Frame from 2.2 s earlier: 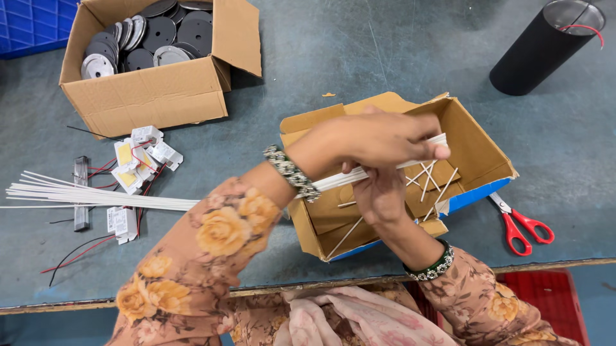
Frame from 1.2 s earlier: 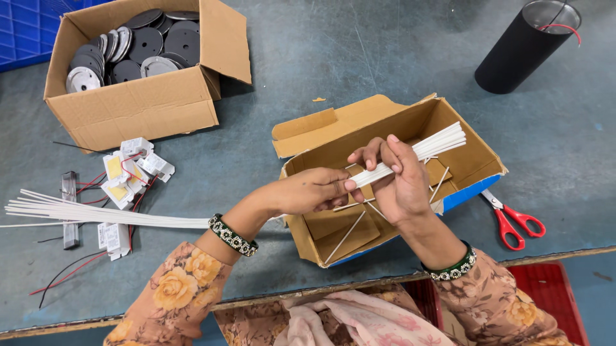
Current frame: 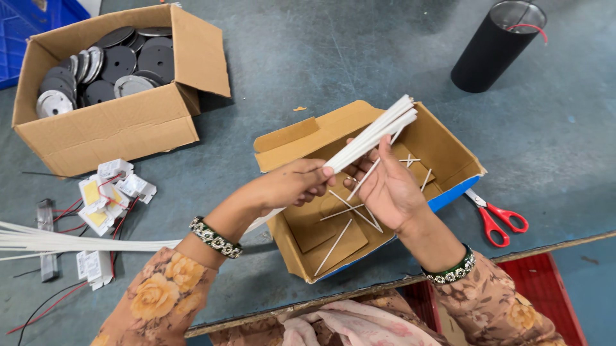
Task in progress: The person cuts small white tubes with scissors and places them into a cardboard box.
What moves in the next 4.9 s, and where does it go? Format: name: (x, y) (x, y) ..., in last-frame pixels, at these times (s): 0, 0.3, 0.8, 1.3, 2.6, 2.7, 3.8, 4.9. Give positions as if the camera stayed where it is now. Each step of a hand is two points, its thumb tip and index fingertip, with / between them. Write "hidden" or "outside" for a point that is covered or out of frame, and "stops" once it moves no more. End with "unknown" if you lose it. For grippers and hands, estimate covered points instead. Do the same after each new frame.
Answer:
bundle of long white tubes: (175, 246) (163, 248) (254, 232) (186, 251) (189, 267) (192, 270) (201, 266) (180, 263)
red-handled scissors: (488, 210) (488, 210) (488, 210) (494, 215) (365, 252) (363, 252) (370, 250) (369, 244)
short white guide tube: (373, 167) (460, 149) (488, 156) (501, 179) stops
left hand: (330, 170)/(329, 187) (317, 171)/(315, 188) (324, 188)/(323, 204) (330, 199)/(328, 215) (340, 221)/(344, 228) (341, 221)/(343, 229) (351, 218)/(348, 235) (356, 224)/(350, 241)
right hand: (390, 138)/(355, 146) (478, 121)/(455, 119) (483, 152)/(493, 137) (501, 244)/(508, 212) (371, 309)/(372, 255) (368, 309)/(369, 262) (370, 304)/(374, 264) (369, 296)/(375, 258)

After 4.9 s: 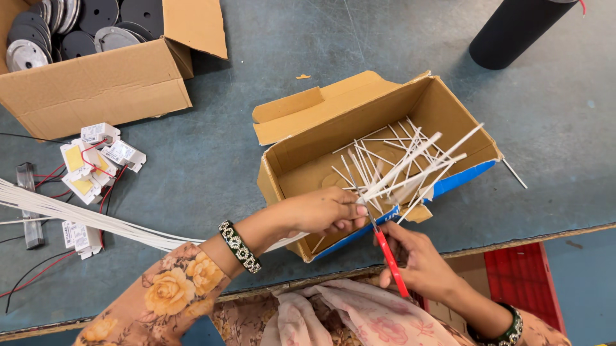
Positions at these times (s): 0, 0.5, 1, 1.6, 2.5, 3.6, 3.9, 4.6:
bundle of long white tubes: (178, 244) (188, 244) (214, 242) (212, 244) (207, 245) (224, 225) (242, 241) (232, 228)
red-handled scissors: (378, 233) (386, 226) (450, 121) (531, 150) (548, 149) stops
short white tube piece: hidden (438, 216) (438, 216) (438, 216) (424, 143) hidden hidden hidden
left hand: (365, 210)/(357, 228) (364, 202)/(360, 220) (367, 191)/(361, 210) (359, 195)/(354, 214) (360, 193)/(355, 211) (381, 176)/(375, 198) (429, 179)/(435, 194) (427, 166)/(437, 148)
right hand: (374, 285)/(381, 246) (401, 275)/(386, 241) (474, 174)/(429, 141) (533, 176)/(539, 169) (475, 150)/(484, 130) (557, 154)/(552, 147) (469, 191)/(469, 157) (439, 158)/(431, 149)

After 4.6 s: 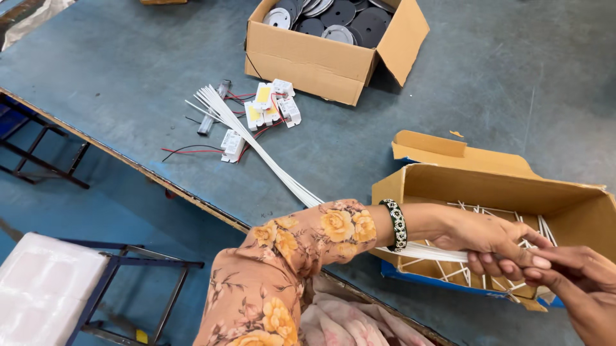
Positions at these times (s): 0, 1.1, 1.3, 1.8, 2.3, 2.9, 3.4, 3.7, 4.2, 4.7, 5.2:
bundle of long white tubes: (313, 202) (326, 198) (325, 198) (327, 201) (329, 197) (321, 193) stops
short white guide tube: hidden hidden hidden hidden hidden outside (509, 249) (507, 249) (523, 250) hidden hidden
left hand: (535, 263)/(550, 258) (461, 255)/(451, 272) (461, 257)/(452, 274) (497, 266)/(482, 283) (468, 254)/(446, 267) (475, 226)/(459, 240) (478, 224)/(464, 242) (482, 227)/(467, 242) (484, 236)/(470, 256) (476, 241)/(462, 259) (473, 243)/(457, 260)
right hand: (543, 271)/(538, 257) (569, 276)/(569, 264) (570, 275)/(573, 262) (570, 278)/(574, 268) outside outside (522, 252)/(523, 246) (523, 254)/(524, 247) (528, 253)/(522, 247) (528, 253)/(519, 250) (527, 254)/(518, 252)

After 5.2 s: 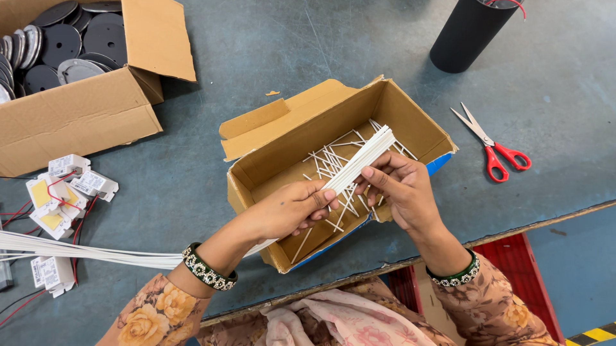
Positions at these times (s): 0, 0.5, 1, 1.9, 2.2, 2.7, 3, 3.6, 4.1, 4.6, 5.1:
bundle of long white tubes: (175, 260) (178, 259) (182, 258) (246, 244) (247, 242) (258, 241) (167, 253) (236, 243) (240, 244) (289, 163) (153, 271)
red-handled scissors: (490, 143) (490, 143) (490, 143) (490, 143) (490, 143) (490, 143) (490, 143) (490, 137) (494, 145) (506, 195) (347, 234)
short white guide tube: hidden hidden hidden hidden hidden hidden (395, 175) (497, 105) (497, 105) (497, 105) hidden
left hand: (331, 191)/(332, 212) (335, 191)/(333, 210) (345, 196)/(339, 215) (332, 197)/(335, 218) (335, 195)/(339, 216) (338, 195)/(335, 217) (327, 192)/(322, 212) (303, 193)/(300, 212) (285, 203)/(284, 219) (273, 188)/(274, 200) (319, 191)/(318, 212)
right hand: (370, 169)/(365, 171) (372, 168)/(368, 170) (369, 172)/(352, 156) (375, 165)/(366, 170) (376, 164)/(367, 168) (377, 166)/(370, 169) (380, 170)/(369, 161) (487, 135)/(483, 148) (495, 174)/(510, 148) (520, 243)/(475, 207) (372, 281)/(342, 251)

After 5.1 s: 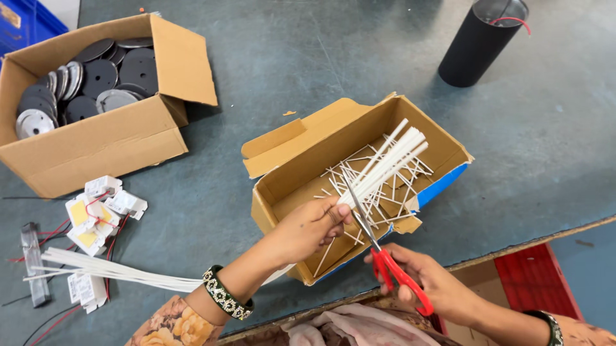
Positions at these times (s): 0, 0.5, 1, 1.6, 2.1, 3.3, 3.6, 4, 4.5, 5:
bundle of long white tubes: (197, 285) (270, 278) (269, 275) (268, 276) (265, 278) (187, 278) (257, 280) (290, 212) (276, 225) (196, 276)
red-handled scissors: (375, 247) (371, 242) (372, 238) (373, 240) (370, 238) (404, 231) (519, 158) stops
short white guide tube: (518, 119) (518, 119) (518, 119) (518, 119) (518, 119) (518, 119) (518, 119) (518, 119) (518, 119) (446, 88)
left hand: (347, 205)/(347, 226) (349, 211)/(348, 231) (349, 205)/(347, 224) (349, 209)/(345, 228) (349, 214)/(345, 233) (347, 217)/(342, 235) (337, 218)/(331, 236) (290, 217)/(289, 232) (278, 230)/(278, 246) (321, 194)/(323, 211)
right hand: (406, 292)/(370, 264) (378, 282)/(374, 265) (379, 285)/(381, 262) (379, 295)/(383, 262) (375, 289)/(382, 263) (410, 281)/(401, 249) (500, 186)/(521, 174) (485, 149)/(485, 146) (430, 107)/(435, 103) (430, 108)/(427, 103)

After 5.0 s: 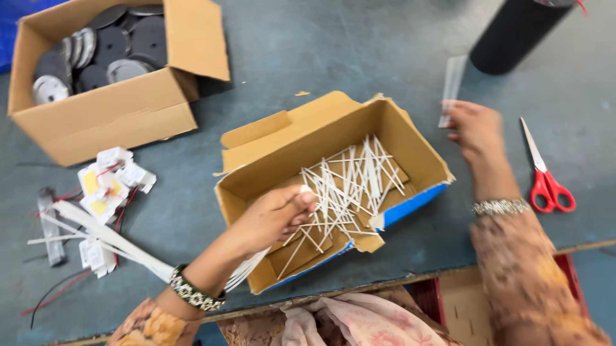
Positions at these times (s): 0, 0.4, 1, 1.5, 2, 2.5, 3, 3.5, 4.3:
bundle of long white tubes: (166, 274) (156, 266) (155, 268) (154, 267) (157, 267) (160, 259) (143, 250) (243, 230) (289, 208)
short white guide tube: (451, 91) (301, 199) (278, 207) (277, 206) (280, 206) hidden hidden hidden hidden
left hand: (308, 195)/(309, 212) (296, 159)/(303, 177) (292, 156)/(303, 174) (296, 159)/(308, 176) (300, 161)/(310, 180) (315, 167)/(322, 187) (357, 167)/(351, 189) (339, 170)/(337, 169) (278, 214)/(278, 234)
right hand: (443, 104)/(441, 98) (311, 222)/(306, 221) (281, 228)/(279, 229) (278, 227)/(276, 228) (282, 228)/(279, 229) (291, 218)/(290, 219) (304, 203)/(297, 203) (302, 197)/(296, 203) (315, 190)/(303, 190)

